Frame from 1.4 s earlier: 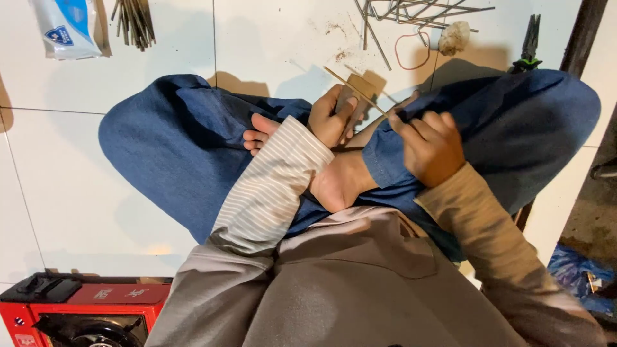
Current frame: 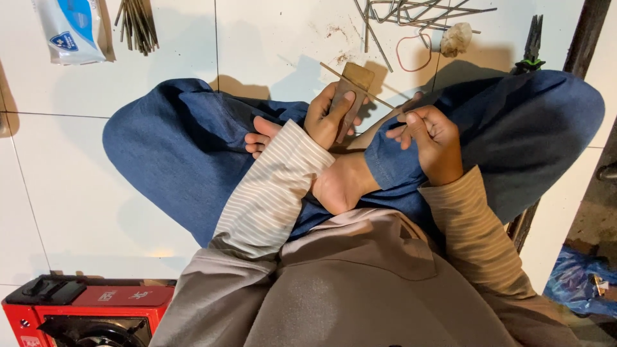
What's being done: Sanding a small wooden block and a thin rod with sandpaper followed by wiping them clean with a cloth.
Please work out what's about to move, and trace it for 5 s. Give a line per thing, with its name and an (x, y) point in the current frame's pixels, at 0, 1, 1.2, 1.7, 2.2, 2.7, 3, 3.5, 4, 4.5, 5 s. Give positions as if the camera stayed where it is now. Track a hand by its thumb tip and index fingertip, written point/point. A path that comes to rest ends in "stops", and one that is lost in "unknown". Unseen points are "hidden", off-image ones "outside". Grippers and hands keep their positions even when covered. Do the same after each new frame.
brown sanding block: (351, 89) (347, 89) (342, 86) (338, 86) (346, 89) (342, 88) (344, 87) (349, 90) (350, 95) (346, 92) (346, 91)
thin bent metal rod: (367, 93) (347, 79) (379, 96) (386, 98) (385, 93) (383, 97) (381, 104) (367, 94) (369, 99) (381, 107) (384, 110)
left hand: (353, 90)/(362, 96) (345, 91)/(352, 97) (342, 88)/(349, 94) (339, 86)/(348, 95) (344, 89)/(354, 93) (340, 91)/(349, 94) (342, 90)/(353, 89) (347, 93)/(356, 90) (347, 99)/(356, 102) (342, 97)/(353, 96) (343, 94)/(353, 89)
right hand: (410, 114)/(399, 117) (392, 93)/(380, 109) (423, 107)/(412, 125) (433, 108)/(420, 124) (432, 104)/(421, 118) (432, 110)/(422, 119) (421, 132)/(410, 117) (410, 119)/(384, 103) (417, 128)/(386, 114) (425, 131)/(402, 118) (423, 125)/(407, 115)

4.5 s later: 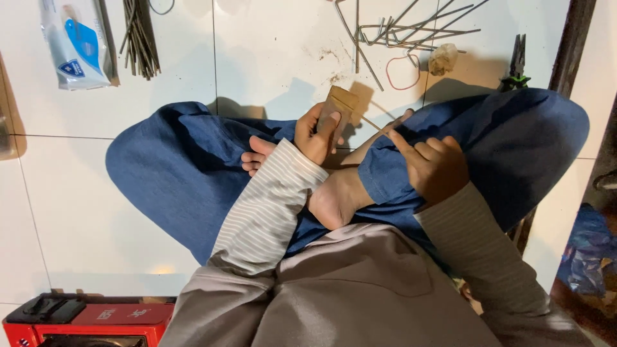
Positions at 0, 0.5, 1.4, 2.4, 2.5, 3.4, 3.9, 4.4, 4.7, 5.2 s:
thin bent metal rod: (371, 123) (375, 126) (376, 123) (383, 121) (381, 121) (370, 120) (353, 116) (348, 109) (361, 119) (351, 109)
left hand: (334, 114)/(344, 113) (335, 112)/(344, 107) (331, 108)/(344, 103) (331, 110)/(343, 103) (330, 111)/(342, 106) (334, 107)/(341, 125) (333, 111)/(343, 118) (338, 111)/(344, 118) (329, 103)/(337, 114) (335, 104)/(344, 108)
right hand: (414, 146)/(392, 133) (413, 140)/(398, 130) (406, 130)/(398, 137) (410, 128)/(403, 133) (408, 128)/(403, 131) (397, 130)/(393, 137) (376, 126)/(375, 134) (368, 118)/(369, 124) (380, 129)/(378, 136) (368, 119)/(371, 123)

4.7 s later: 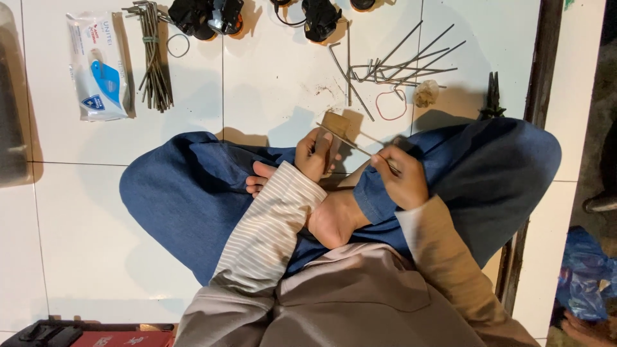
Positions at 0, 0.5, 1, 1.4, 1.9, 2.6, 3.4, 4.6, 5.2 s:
brown sanding block: (332, 133) (336, 135) (341, 140) (334, 136) (314, 126) stops
thin bent metal rod: (357, 147) (348, 139) (345, 136) (377, 153) (400, 142) (384, 115) (373, 100) (394, 87) (395, 93)
crumpled dirty wipe: (426, 93) (426, 93) (426, 93) (426, 93) (426, 93) (426, 93) (426, 95) (371, 141) (365, 146)
left hand: (327, 133)/(335, 143) (333, 134)/(341, 138) (338, 141)/(347, 143) (330, 135)/(339, 140) (316, 124)/(307, 122) (377, 159)/(384, 151) (355, 154)/(367, 168) (365, 145)/(367, 157) (361, 158)/(359, 168)
right hand: (374, 156)/(373, 163) (363, 148)/(366, 151) (365, 143)/(363, 151) (399, 162)/(400, 174) (430, 164)/(421, 172) (380, 142)/(379, 142) (423, 107)/(430, 81) (377, 146)/(368, 144) (373, 139)/(361, 145)

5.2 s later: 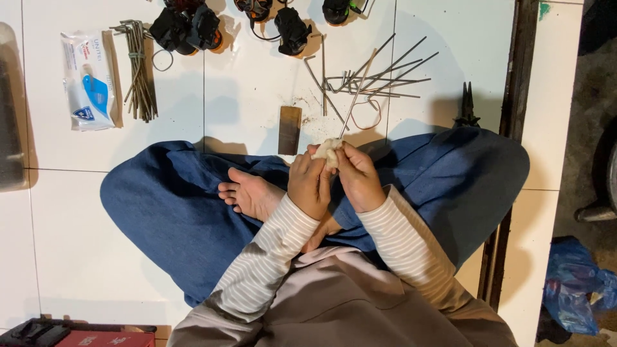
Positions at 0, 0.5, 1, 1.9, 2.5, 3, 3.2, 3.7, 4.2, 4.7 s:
thin bent metal rod: (355, 101) (329, 104) (331, 124) (303, 146) (311, 154) (345, 160) (345, 161) (323, 180) (320, 171) (325, 178)
crumpled dirty wipe: (328, 152) (323, 138) (337, 105) (318, 94) (367, 109) (371, 150) (370, 153) (354, 150) (321, 164) (341, 147)
left hand: (327, 164)/(327, 174) (320, 159)/(318, 169) (324, 171)/(316, 176) (284, 192)/(286, 195) (287, 212)/(283, 217) (296, 231)/(296, 251) (295, 229)/(295, 251) (289, 233)/(305, 252) (290, 237)/(300, 236) (297, 237)/(303, 234)
right hand: (333, 146)/(322, 151) (322, 134)/(322, 145) (340, 109)/(330, 104) (315, 104)/(304, 94) (374, 115)/(365, 104) (380, 153)/(362, 143) (380, 157)/(355, 143) (364, 154)/(345, 138) (338, 166)/(313, 157) (345, 145)/(338, 147)

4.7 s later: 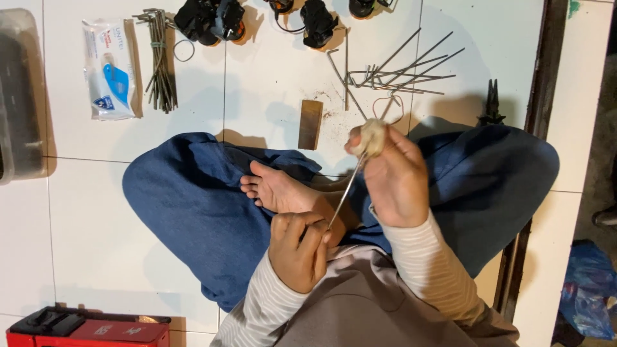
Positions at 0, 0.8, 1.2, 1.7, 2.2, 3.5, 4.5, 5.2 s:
thin bent metal rod: (357, 170) (313, 150) (322, 149) (348, 101) (346, 105) (343, 116) stops
crumpled dirty wipe: (370, 139) (421, 109) (423, 107) (423, 107) (423, 107) (609, 164) hidden hidden
white and blue wet wipes pack: (108, 69) (108, 69) (108, 69) (108, 69) (117, 72) (120, 80) (306, 140) (302, 121)
left hand: (321, 229)/(327, 227) (302, 208)/(298, 215) (309, 201)/(306, 207) (152, 105)/(145, 100) (139, 104)/(80, 106) (114, 130)/(112, 147) (298, 190)/(282, 158) (318, 157)/(304, 121)
right hand: (375, 136)/(368, 139) (434, 101)/(466, 81) (342, 161)/(339, 143) (375, 124)/(371, 128) (378, 125)/(375, 135) outside (311, 144)/(318, 138) (308, 207)/(315, 191)

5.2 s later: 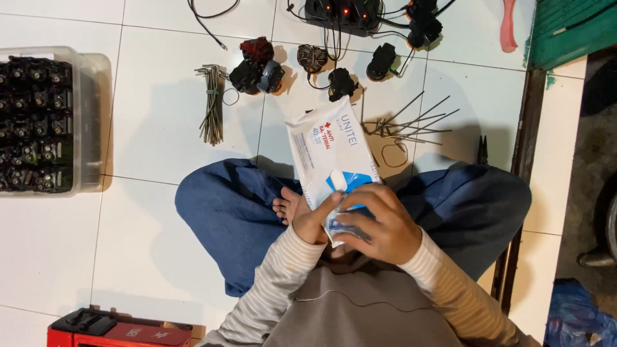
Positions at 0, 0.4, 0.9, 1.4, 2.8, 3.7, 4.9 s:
thin bent metal rod: (360, 161) (360, 161) (360, 161) (360, 161) (360, 161) (356, 160) (406, 140)
white and blue wet wipes pack: (335, 169) (337, 156) (339, 148) (335, 148) (157, 131) (171, 132) (171, 132)
clean white wipe: (337, 179) hidden hidden hidden (527, 192) (467, 212) (385, 188)
left hand: (339, 192)/(328, 162) (345, 196)/(317, 159) (343, 194)/(315, 151) (334, 194)/(294, 157) (175, 146)/(126, 127) (383, 183)/(383, 176) (367, 212)/(371, 202)
right hand: (333, 231)/(339, 219) (349, 171)/(350, 171) (355, 172)/(355, 172) (344, 173)/(348, 173) (411, 120)/(381, 121) (465, 207)/(449, 216) (395, 173)/(388, 182)

